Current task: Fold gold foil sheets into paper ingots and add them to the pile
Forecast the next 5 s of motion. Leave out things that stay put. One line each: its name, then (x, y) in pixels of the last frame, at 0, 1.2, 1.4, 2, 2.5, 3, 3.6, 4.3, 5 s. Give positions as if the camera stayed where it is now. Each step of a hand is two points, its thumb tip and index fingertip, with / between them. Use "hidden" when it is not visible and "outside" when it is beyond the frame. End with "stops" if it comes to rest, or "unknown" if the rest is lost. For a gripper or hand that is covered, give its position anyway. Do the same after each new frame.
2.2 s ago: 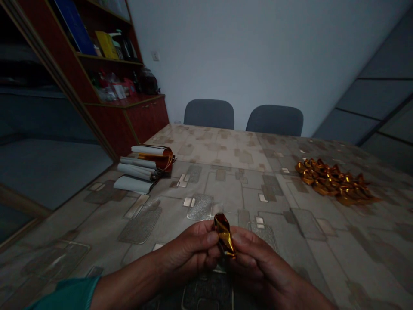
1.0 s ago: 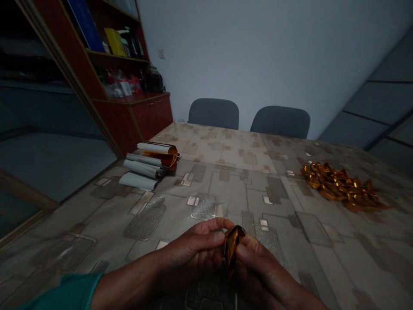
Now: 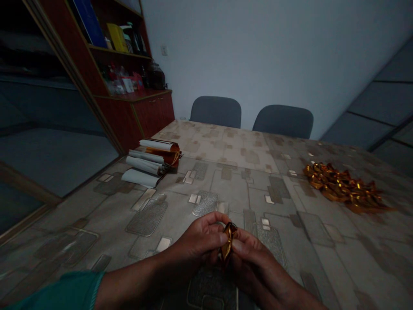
gold foil paper ingot: (227, 241) (228, 238) (226, 239) (226, 245) (221, 238) (228, 247) (228, 254) (228, 255) (229, 250)
left hand: (230, 235)/(229, 226) (233, 236)/(229, 228) (232, 235)/(230, 227) (235, 246)/(231, 232) (229, 235)/(228, 224) (234, 253)/(241, 251) (233, 257)/(239, 259) (234, 257)/(238, 253) (234, 250)/(237, 250)
right hand: (234, 243)/(220, 239) (235, 230)/(227, 245) (233, 236)/(231, 250) (233, 237)/(233, 250) (236, 240)/(231, 226) (237, 256)/(226, 231) (240, 271)/(235, 266) (235, 267)/(230, 268) (239, 253)/(240, 263)

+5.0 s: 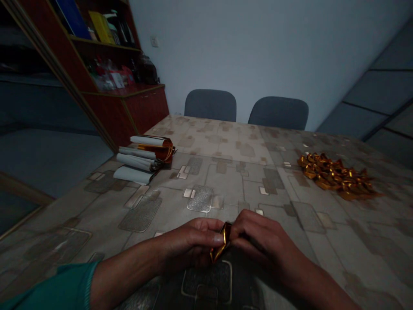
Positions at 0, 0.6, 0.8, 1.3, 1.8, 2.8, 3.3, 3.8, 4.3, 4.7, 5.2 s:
gold foil paper ingot: (222, 241) (221, 239) (221, 240) (220, 245) (218, 235) (221, 238) (226, 234) (224, 239) (221, 240) (222, 239) (227, 234)
left hand: (226, 241)/(230, 241) (225, 239)/(229, 235) (225, 238)/(230, 236) (224, 240)/(231, 232) (220, 231)/(229, 209) (225, 231)/(228, 220) (218, 222)/(228, 216) (225, 234)/(230, 225) (226, 232)/(228, 225) (227, 232)/(228, 226) (222, 232)/(227, 220)
right hand: (231, 244)/(233, 253) (229, 242)/(229, 246) (225, 240)/(232, 246) (224, 247)/(221, 243) (231, 220)/(231, 237) (224, 230)/(216, 240) (229, 227)/(224, 238) (225, 230)/(224, 250) (223, 231)/(228, 250) (223, 230)/(226, 248) (230, 228)/(238, 244)

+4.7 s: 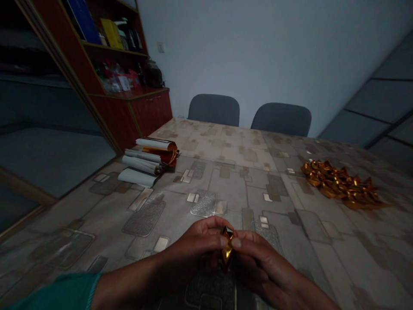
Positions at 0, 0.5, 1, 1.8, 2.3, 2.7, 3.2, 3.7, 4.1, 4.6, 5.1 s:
gold foil paper ingot: (227, 246) (232, 242) (236, 247) (226, 247) (225, 251) (224, 250) (224, 248) (233, 242) (231, 239) (230, 244) (225, 245)
left hand: (233, 240)/(232, 233) (227, 239)/(232, 227) (229, 244)/(237, 230) (232, 242)/(233, 233) (231, 246)/(233, 236) (235, 244)/(233, 237) (233, 240)/(231, 234) (228, 242)/(234, 224) (227, 237)/(233, 223) (225, 240)/(232, 224) (231, 242)/(231, 232)
right hand: (228, 238)/(231, 257) (236, 235)/(243, 252) (238, 238)/(258, 268) (229, 238)/(225, 252) (228, 247)/(221, 251) (228, 246)/(230, 259) (229, 243)/(234, 254) (237, 236)/(231, 241) (237, 235)/(239, 247) (234, 239)/(233, 248) (229, 242)/(230, 251)

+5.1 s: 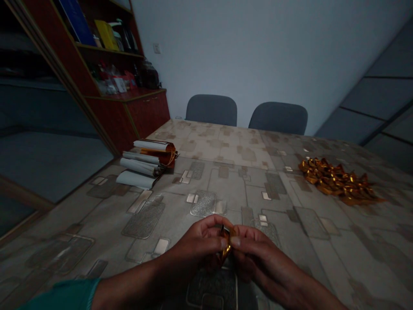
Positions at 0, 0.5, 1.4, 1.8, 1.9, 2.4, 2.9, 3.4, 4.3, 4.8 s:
gold foil paper ingot: (225, 244) (232, 241) (233, 234) (229, 246) (229, 247) (234, 243) (234, 244) (227, 228) (231, 226) (234, 217)
left hand: (231, 241)/(231, 231) (228, 236)/(231, 224) (232, 244)/(227, 227) (232, 236)/(224, 235) (232, 237)/(225, 234) (232, 241)/(226, 238) (233, 242)/(225, 242) (223, 223)/(223, 220) (225, 224)/(223, 220) (220, 226)/(219, 214)
right hand: (228, 241)/(230, 250) (237, 234)/(236, 242) (240, 233)/(235, 226) (232, 237)/(232, 239) (234, 237)/(231, 236) (231, 241)/(231, 235) (229, 245)/(229, 237) (233, 236)/(230, 223) (227, 242)/(228, 208) (234, 222)/(227, 209)

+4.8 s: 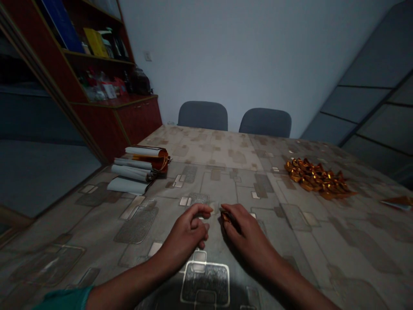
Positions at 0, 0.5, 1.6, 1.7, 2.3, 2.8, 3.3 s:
gold foil paper ingot: (225, 217) (228, 216) (236, 208) (236, 207) (222, 227) (216, 234) (218, 242)
left hand: (213, 225)/(211, 215) (210, 222)/(209, 212) (213, 226)/(214, 219) (213, 226)/(214, 220) (221, 232)/(220, 216) (219, 232)/(220, 221) (223, 240)/(224, 230)
right hand: (226, 221)/(219, 209) (227, 237)/(232, 203) (241, 207)/(239, 211) (241, 208)/(239, 210) (224, 237)/(225, 217) (225, 242)/(222, 232) (227, 232)/(230, 250)

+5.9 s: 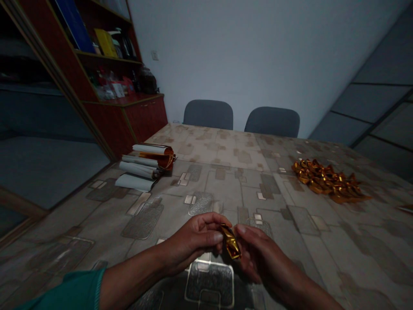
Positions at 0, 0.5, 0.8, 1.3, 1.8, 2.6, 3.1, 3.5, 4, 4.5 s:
gold foil paper ingot: (231, 243) (235, 223) (253, 209) (289, 184) (291, 184) (281, 170) (285, 167) (291, 164) stops
left hand: (226, 239)/(230, 229) (224, 228)/(223, 213) (221, 224)/(220, 214) (221, 226)/(222, 218) stops
right hand: (237, 226)/(229, 252) (231, 231)/(226, 220) (254, 214)/(250, 205) (288, 187)/(290, 188) (292, 190)/(293, 183) (281, 171)/(282, 164) (285, 170)/(287, 164) (294, 166)/(293, 166) (302, 165)/(303, 163) (294, 169)/(295, 163)

